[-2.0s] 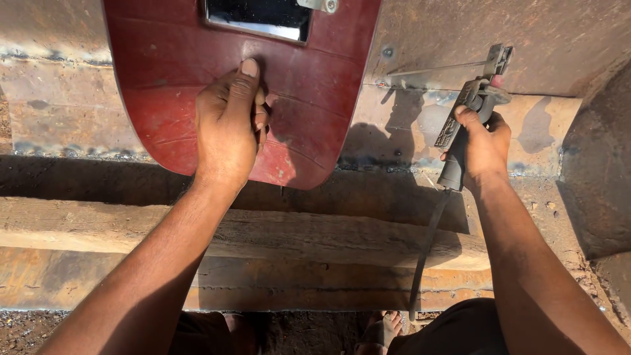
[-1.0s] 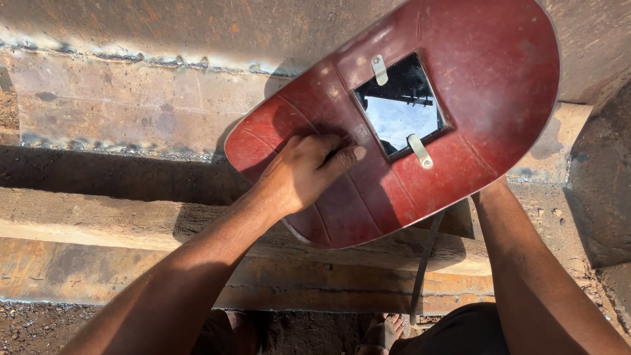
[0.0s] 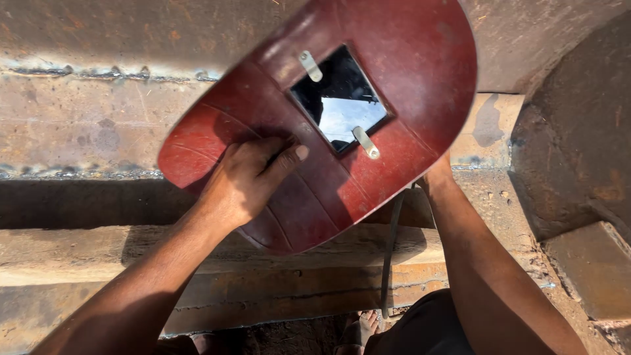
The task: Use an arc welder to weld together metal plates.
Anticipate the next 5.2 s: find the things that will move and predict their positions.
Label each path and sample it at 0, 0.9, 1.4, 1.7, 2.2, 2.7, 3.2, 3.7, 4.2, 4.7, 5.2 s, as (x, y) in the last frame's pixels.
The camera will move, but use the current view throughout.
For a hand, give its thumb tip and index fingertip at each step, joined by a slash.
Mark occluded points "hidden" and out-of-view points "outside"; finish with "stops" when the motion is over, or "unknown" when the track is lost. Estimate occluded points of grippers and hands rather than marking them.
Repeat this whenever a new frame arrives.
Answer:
red handheld welding shield: (330, 113) (173, 63) (294, 88) (352, 124) (358, 119) (347, 106) (184, 67) (273, 77) (364, 126) (359, 124) (343, 107)
left hand: (302, 151)/(288, 164) (186, 68)/(203, 118) (280, 121)/(270, 157) (320, 160)/(304, 179) (327, 157)/(317, 167) (320, 148)/(311, 156) (196, 74)/(211, 123) (256, 103)/(254, 146) (327, 163)/(310, 177) (324, 163)/(309, 179) (313, 150)/(300, 161)
right hand: (400, 125)/(408, 113) (414, 107)/(418, 110) (407, 110)/(414, 114) (427, 127)/(429, 128) (447, 125)/(444, 120) (446, 108)/(440, 95) (418, 110)/(421, 113) (410, 114)/(418, 116) (412, 116)/(425, 119) (414, 119)/(423, 119) (419, 112)/(423, 111)

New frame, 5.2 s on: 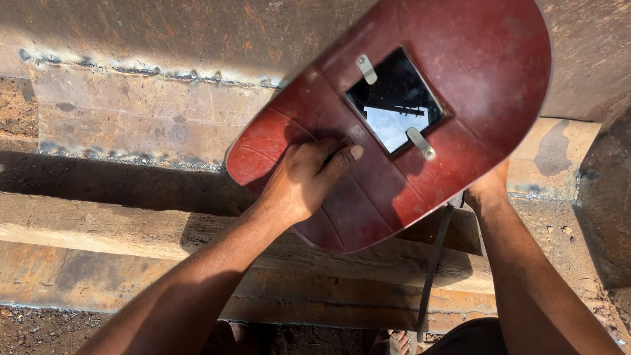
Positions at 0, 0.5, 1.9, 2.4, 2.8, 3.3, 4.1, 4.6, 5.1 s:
red handheld welding shield: (392, 116) (243, 70) (405, 134) (393, 144) (390, 141) (391, 147) (241, 69) (234, 93) (179, 64)
black electrode holder with welding rod: hidden (469, 130) hidden hidden hidden hidden (453, 128) (462, 165) (470, 169)
left hand: (360, 154)/(344, 164) (248, 69)/(258, 116) (363, 170)/(343, 181) (361, 173)/(337, 184) (360, 168)/(337, 178) (361, 173)/(338, 187) (251, 69)/(258, 114) (234, 34)/(244, 84) (183, 47)/(208, 105)
right hand: (467, 128)/(470, 127) (459, 118)/(459, 124) (444, 128)/(436, 132) (430, 174)/(425, 172) (431, 178)/(427, 174) (445, 122)/(439, 120) (457, 101)/(444, 114) (505, 135)/(454, 152) (553, 149)/(487, 150)

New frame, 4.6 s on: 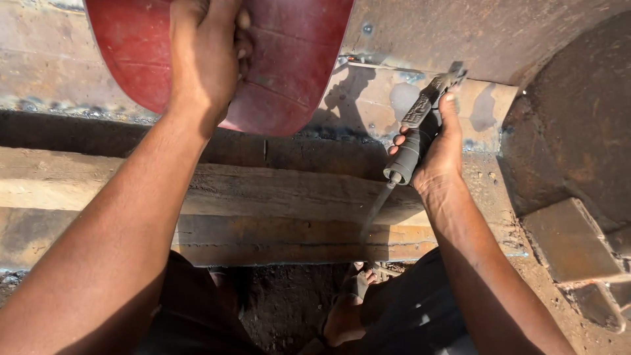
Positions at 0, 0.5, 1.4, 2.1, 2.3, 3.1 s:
red handheld welding shield: (232, 44) (189, 6) (178, 10) (225, 42) (223, 39) (210, 30)
black electrode holder with welding rod: (422, 123) (430, 125) (405, 111) (419, 105) (416, 103) (454, 106)
left hand: outside/(242, 36) outside/(214, 51) (201, 27)/(212, 70) (240, 37)/(241, 73) (241, 33)/(244, 71) outside/(226, 39)
right hand: (456, 95)/(416, 113) (490, 105)/(443, 108) (403, 93)/(397, 104) (413, 89)/(408, 98) (410, 88)/(405, 97) (452, 84)/(447, 92)

